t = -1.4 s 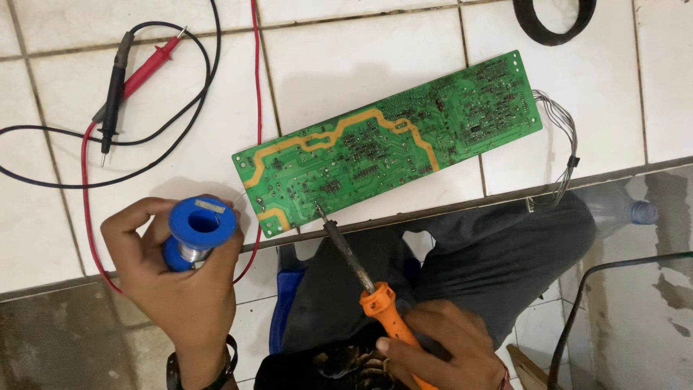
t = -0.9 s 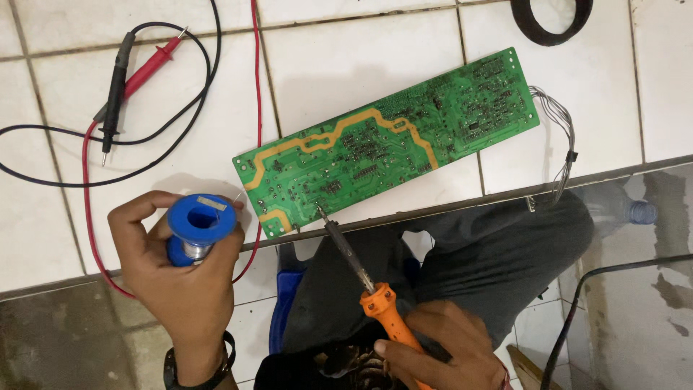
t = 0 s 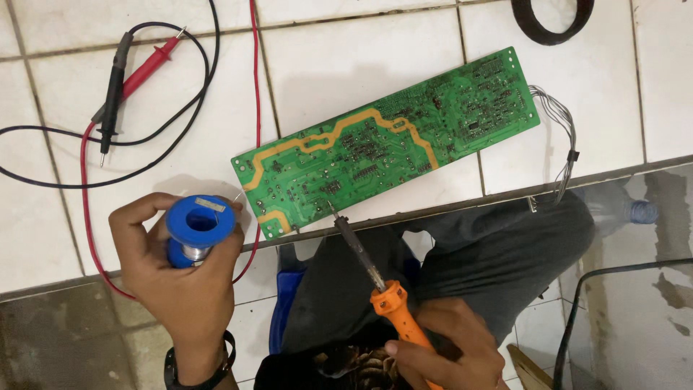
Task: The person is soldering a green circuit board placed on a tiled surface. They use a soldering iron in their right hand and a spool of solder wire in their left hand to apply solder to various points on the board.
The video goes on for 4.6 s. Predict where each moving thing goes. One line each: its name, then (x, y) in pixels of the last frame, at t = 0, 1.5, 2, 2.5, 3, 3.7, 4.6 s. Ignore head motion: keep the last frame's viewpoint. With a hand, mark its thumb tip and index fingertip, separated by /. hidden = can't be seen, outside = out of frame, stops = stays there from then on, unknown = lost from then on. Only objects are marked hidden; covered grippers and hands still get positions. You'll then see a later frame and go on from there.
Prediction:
orange-handled soldering iron: (390, 299) (386, 303) (394, 298) (397, 294) (396, 293) (399, 289) (410, 289)
blue spool of solder wire: (197, 231) (209, 224) stops
left hand: (236, 212)/(178, 210) (252, 216)/(193, 201) stops
right hand: (398, 338)/(387, 343) (385, 348)/(384, 346) (405, 337)/(405, 345) (412, 334)/(408, 338) (415, 328)/(412, 339) (417, 325)/(416, 335) (433, 327)/(435, 330)

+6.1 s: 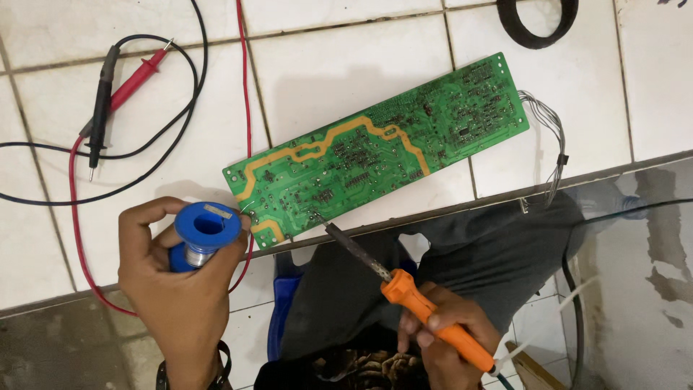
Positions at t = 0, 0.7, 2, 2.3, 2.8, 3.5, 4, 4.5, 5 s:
orange-handled soldering iron: (400, 287) (409, 284) (394, 299) (385, 297) (383, 303) (388, 301) (380, 295) (377, 299) (389, 297)
right hand: (421, 325)/(429, 322) (447, 333)/(453, 304) (422, 346)/(429, 334) (403, 341)/(409, 337) (396, 344)/(399, 341) (407, 346)/(416, 342) (400, 344)/(403, 335) (392, 342)/(394, 343) (408, 346)/(413, 339)

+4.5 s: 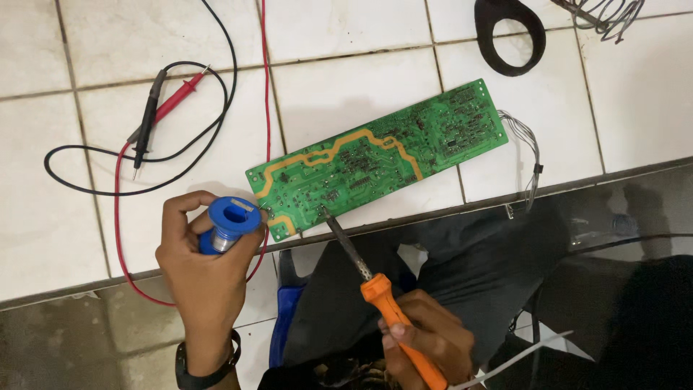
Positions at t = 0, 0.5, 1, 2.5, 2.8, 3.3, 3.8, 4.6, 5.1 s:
orange-handled soldering iron: (377, 289) (387, 287) (442, 250) (429, 232) (429, 228) (425, 229) (407, 244) (418, 265) (471, 245)
blue spool of solder wire: (230, 223) (230, 223) (227, 219) (235, 241) (253, 222) (259, 214) (222, 200) (220, 203) (227, 196)
left hand: (264, 221)/(216, 204) (264, 221)/(216, 204) (260, 219)/(217, 202) (260, 243)/(221, 226) (274, 224)/(242, 206) (279, 216)/(252, 203) (255, 202)/(225, 189) (255, 211)/(216, 185) (291, 218)/(229, 188)
right hand: (390, 330)/(392, 326) (404, 331)/(408, 324) (489, 272)/(481, 270) (461, 253)/(458, 237) (461, 248)/(459, 230) (455, 250)/(453, 234) (433, 263)/(432, 251) (436, 292)/(434, 274) (490, 274)/(487, 259)

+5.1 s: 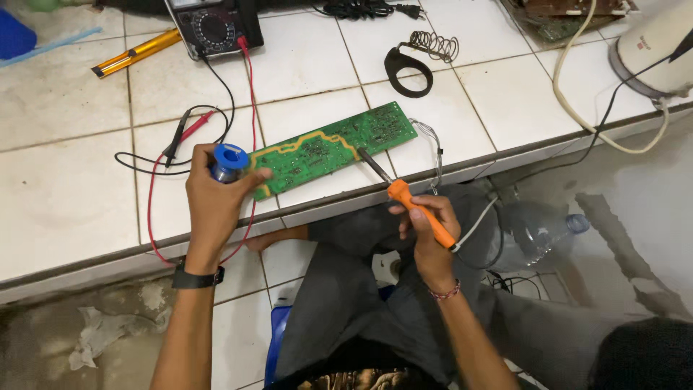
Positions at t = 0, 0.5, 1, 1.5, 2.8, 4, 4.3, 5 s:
orange-handled soldering iron: (400, 191) (400, 196) (388, 201) (392, 202) (385, 237) (409, 221) (425, 214) (401, 195)
blue spool of solder wire: (228, 161) (252, 174) (253, 176) (250, 174) (326, 293) (312, 298) (294, 286) (293, 169)
green circuit board: (332, 151) (334, 142) (333, 143) (332, 136) (323, 139) stops
left hand: (271, 176)/(230, 159) (273, 195)/(245, 166) (274, 182)/(248, 166) (281, 188)/(251, 149) (358, 301)/(336, 286) (339, 310)/(322, 283) (326, 289)/(296, 273) (299, 174)/(288, 156)
right hand: (415, 207)/(415, 202) (416, 211)/(417, 207) (404, 218)/(405, 211) (410, 219)/(409, 209) (354, 291)/(389, 282) (371, 274)/(411, 264) (388, 264)/(427, 257) (419, 224)/(416, 200)

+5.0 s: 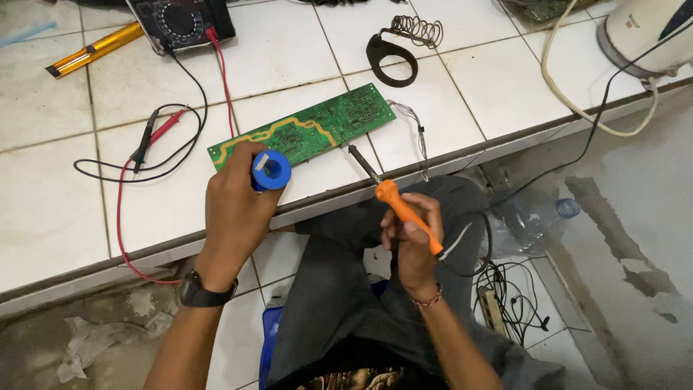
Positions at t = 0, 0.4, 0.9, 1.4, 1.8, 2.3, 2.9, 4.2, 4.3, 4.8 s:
orange-handled soldering iron: (388, 192) (386, 182) (387, 185) (391, 181) (395, 178) (395, 178) (396, 176) (404, 167) stops
blue spool of solder wire: (271, 170) (288, 156) (303, 154) (309, 154) (312, 153) (315, 151) (211, 164) (225, 162) stops
left hand: (278, 175)/(264, 156) (296, 161)/(286, 145) (308, 162)/(301, 145) (311, 159)/(305, 142) (314, 161)/(308, 141) (317, 161)/(313, 140) (229, 165)/(205, 153) (261, 173)/(222, 154) stops
right hand: (408, 222)/(403, 196) (405, 210)/(399, 199) (402, 213)/(397, 204) (411, 208)/(404, 198) (416, 201)/(410, 190) (416, 202)/(409, 190) (419, 198)/(412, 186) (433, 183)/(423, 174) (433, 183)/(423, 174) (428, 194)/(418, 184)

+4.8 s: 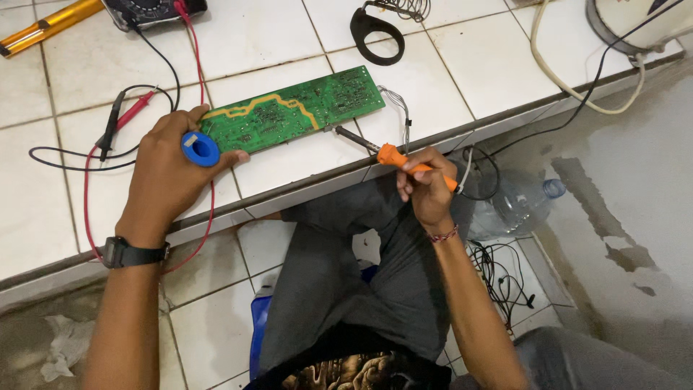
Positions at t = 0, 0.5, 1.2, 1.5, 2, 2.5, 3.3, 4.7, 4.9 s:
orange-handled soldering iron: (389, 155) (382, 162) (366, 176) (358, 179) (352, 181) (350, 179) (350, 182) (378, 166) (386, 157)
right hand: (417, 178)/(406, 169) (403, 190)/(393, 183) (380, 205)/(366, 203) (368, 213)/(357, 208) (356, 220)/(355, 223) (363, 217)/(352, 217) (357, 219)/(356, 225) (391, 199)/(394, 204) (413, 176)/(401, 172)

